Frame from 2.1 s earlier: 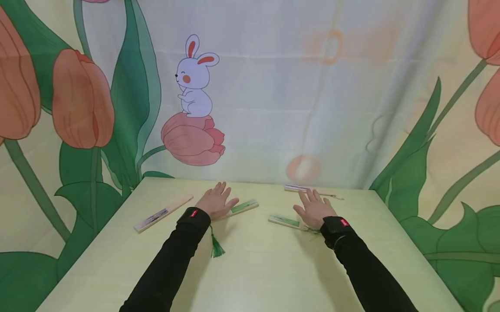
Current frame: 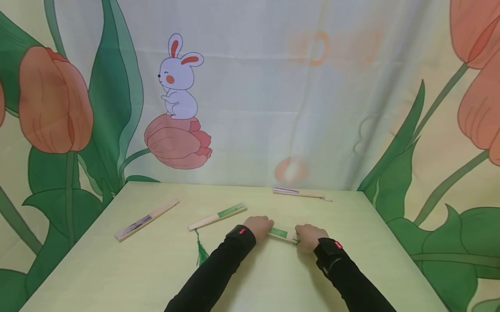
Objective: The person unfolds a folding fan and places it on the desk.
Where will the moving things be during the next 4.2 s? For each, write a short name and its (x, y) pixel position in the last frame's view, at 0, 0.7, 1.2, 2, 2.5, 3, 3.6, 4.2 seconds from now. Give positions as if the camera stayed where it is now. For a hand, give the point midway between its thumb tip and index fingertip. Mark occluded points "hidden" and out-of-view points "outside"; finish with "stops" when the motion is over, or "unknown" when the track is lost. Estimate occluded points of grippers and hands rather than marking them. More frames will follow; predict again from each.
green folding fan with tassel: (283, 234) (273, 240) (252, 233) (240, 210) (238, 201) (244, 207) (245, 206) (247, 200)
left hand: (265, 228) (254, 233) (242, 222) (237, 202) (236, 198) (243, 204) stops
right hand: (300, 239) (279, 249) (259, 246) (242, 221) (239, 207) (243, 208) (246, 207) (252, 205)

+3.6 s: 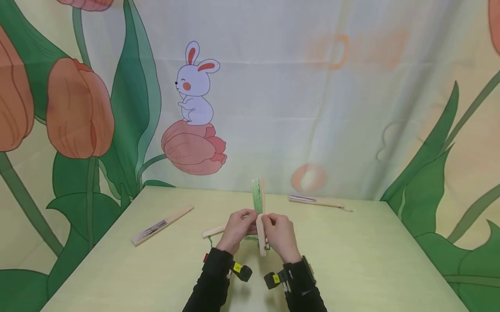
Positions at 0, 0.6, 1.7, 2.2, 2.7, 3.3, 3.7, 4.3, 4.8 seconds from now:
green folding fan with tassel: (259, 214) (262, 208) (264, 203) (265, 203) (266, 200) (268, 196) (268, 193) (270, 190) (271, 188)
left hand: (258, 211) (257, 211) (252, 209) (251, 209) (250, 208) (247, 206) (244, 205) stops
right hand: (261, 215) (267, 214) (276, 211) (277, 213) (282, 211) (286, 211) (288, 210) (292, 209) (295, 207)

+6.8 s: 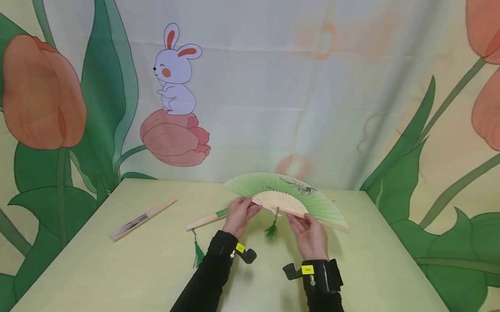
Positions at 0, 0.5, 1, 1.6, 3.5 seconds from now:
green folding fan with tassel: (284, 193) (307, 206) (328, 210) (355, 223) (370, 237)
left hand: (251, 197) (272, 198) (294, 198) (322, 208) (318, 210)
right hand: (301, 209) (318, 216) (337, 219) (353, 231) (341, 221)

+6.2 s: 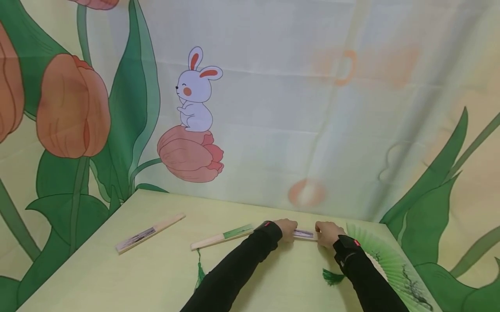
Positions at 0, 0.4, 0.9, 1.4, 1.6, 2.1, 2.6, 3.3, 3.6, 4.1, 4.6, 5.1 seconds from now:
white folding fan with red blossoms: (309, 236) (307, 235) (300, 235) (280, 235) (274, 236) (267, 230) (267, 224) (267, 214) (259, 214) stops
left hand: (289, 233) (287, 234) (282, 232) (267, 226) (263, 222) (261, 212) (263, 215) (264, 213) (258, 213) stops
right hand: (315, 233) (313, 235) (305, 237) (283, 239) (276, 240) (263, 240) (261, 230) (262, 216) (256, 216) (256, 216) (256, 218) (258, 220)

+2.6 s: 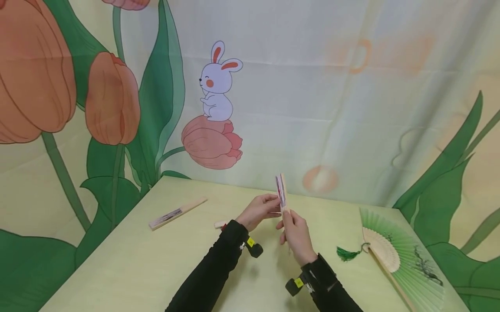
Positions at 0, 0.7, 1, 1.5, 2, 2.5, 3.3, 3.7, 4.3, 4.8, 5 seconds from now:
white folding fan with red blossoms: (284, 206) (284, 197) (277, 197) (275, 198) (275, 197) (275, 198) (277, 194) (278, 194) stops
left hand: (281, 199) (281, 196) (275, 196) (274, 196) (273, 197) (274, 198) (272, 198) (272, 199) (269, 198) stops
right hand: (279, 211) (280, 198) (274, 199) (274, 199) (274, 200) (276, 202) (282, 200) (282, 200) (283, 201) (287, 201) (289, 202)

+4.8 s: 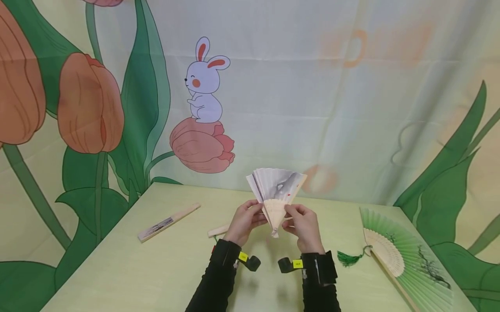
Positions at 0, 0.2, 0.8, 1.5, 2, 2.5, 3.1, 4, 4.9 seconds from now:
left hand: (263, 202) (262, 202) (261, 202) (261, 202) (259, 200) (259, 199) (256, 198) (254, 196) (252, 196)
right hand: (284, 206) (285, 206) (289, 206) (292, 205) (293, 204) (295, 203) (297, 204) (300, 204) (303, 203)

